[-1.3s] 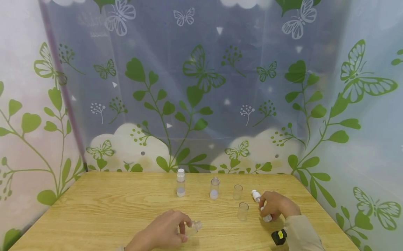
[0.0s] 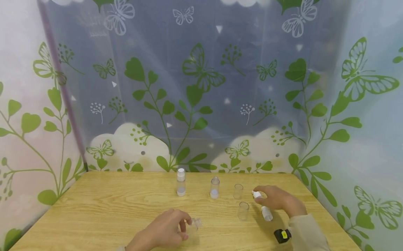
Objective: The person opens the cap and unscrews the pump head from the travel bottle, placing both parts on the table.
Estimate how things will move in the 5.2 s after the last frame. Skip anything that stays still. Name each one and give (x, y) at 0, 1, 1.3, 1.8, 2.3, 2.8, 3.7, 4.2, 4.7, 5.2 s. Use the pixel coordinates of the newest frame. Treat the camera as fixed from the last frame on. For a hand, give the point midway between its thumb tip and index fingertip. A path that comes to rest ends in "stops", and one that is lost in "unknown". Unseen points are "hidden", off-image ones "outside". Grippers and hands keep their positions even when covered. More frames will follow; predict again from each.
clear travel bottle: (191, 225) (211, 197) (213, 201) stops
left hand: (190, 227) (210, 201) (213, 199) (216, 198) (217, 199) (217, 200) (205, 197) (180, 195) (176, 190) (182, 185)
right hand: (251, 191) (246, 184) (246, 184) (245, 186) (246, 190) (246, 190) (241, 193) (228, 201) (217, 214) (216, 219)

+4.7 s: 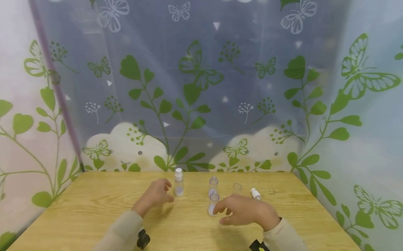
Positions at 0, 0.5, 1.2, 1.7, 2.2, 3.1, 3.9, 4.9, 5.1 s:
clear travel bottle: (179, 188) (179, 187) (179, 187) (183, 195) (182, 210) (185, 227) (185, 235) (188, 238) (189, 238)
clear plastic cap: (179, 172) (178, 172) (179, 173) (189, 177) (196, 196) (204, 218) (204, 229) (206, 233) (206, 232)
white pump head: (179, 176) (178, 176) (179, 176) (188, 180) (194, 198) (201, 220) (201, 230) (203, 234) (203, 233)
left hand: (174, 190) (180, 185) (182, 187) (185, 193) (184, 210) (186, 229) (186, 235) (188, 238) (188, 239)
right hand: (215, 215) (214, 220) (215, 221) (216, 221) (218, 220) (213, 216) (202, 225) (201, 229) (201, 230)

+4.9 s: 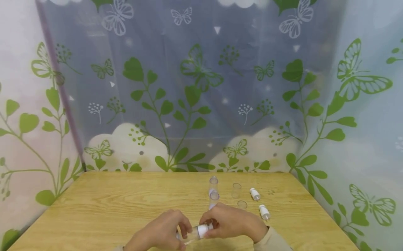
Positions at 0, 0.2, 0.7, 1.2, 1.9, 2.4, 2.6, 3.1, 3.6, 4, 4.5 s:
clear travel bottle: (190, 234) (190, 234) (190, 235) (191, 235) (190, 233) (187, 232) (186, 232) (184, 230) (182, 228) (175, 230) (177, 229)
clear plastic cap: (207, 229) (206, 229) (207, 229) (207, 230) (206, 227) (204, 225) (203, 224) (200, 222) (207, 219) (216, 208) (220, 210)
white pump head: (203, 231) (203, 230) (204, 231) (204, 231) (203, 228) (201, 226) (200, 226) (198, 224) (196, 223) (190, 224) (191, 223)
left hand: (189, 235) (189, 236) (190, 236) (190, 237) (188, 235) (186, 232) (184, 232) (182, 231) (179, 230) (173, 230) (174, 229)
right hand: (201, 227) (201, 227) (202, 228) (202, 230) (201, 225) (199, 223) (199, 224) (197, 220) (205, 214) (215, 205) (217, 207)

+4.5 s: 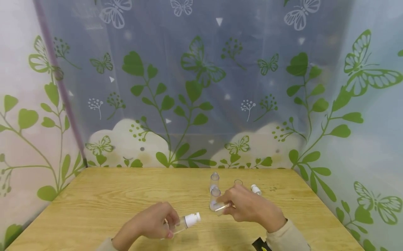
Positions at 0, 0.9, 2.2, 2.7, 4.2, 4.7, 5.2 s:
clear plastic cap: (222, 208) (225, 207) (231, 211) (234, 212) (244, 216) (244, 218) (244, 219)
right hand: (218, 204) (223, 203) (230, 209) (232, 207) (243, 217) (242, 220) (242, 221)

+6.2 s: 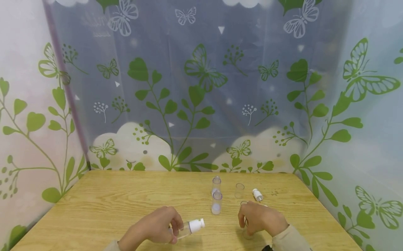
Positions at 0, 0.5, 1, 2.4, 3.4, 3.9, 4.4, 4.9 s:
clear travel bottle: (181, 230) (182, 230) (182, 230) (187, 236) (193, 240) stops
white pump head: (196, 225) (197, 225) (197, 225) (202, 232) (207, 238) stops
left hand: (179, 231) (179, 231) (178, 231) (184, 237) (195, 241) stops
right hand: (244, 226) (244, 227) (239, 214) (212, 220) (202, 227) (202, 231) (203, 235) (205, 237)

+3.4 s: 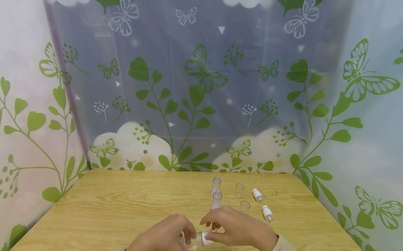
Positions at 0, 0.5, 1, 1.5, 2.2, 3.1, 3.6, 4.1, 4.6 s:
right hand: (202, 227) (202, 231) (203, 235) (205, 237) (204, 234) (204, 222) (202, 224) (203, 228) (203, 228)

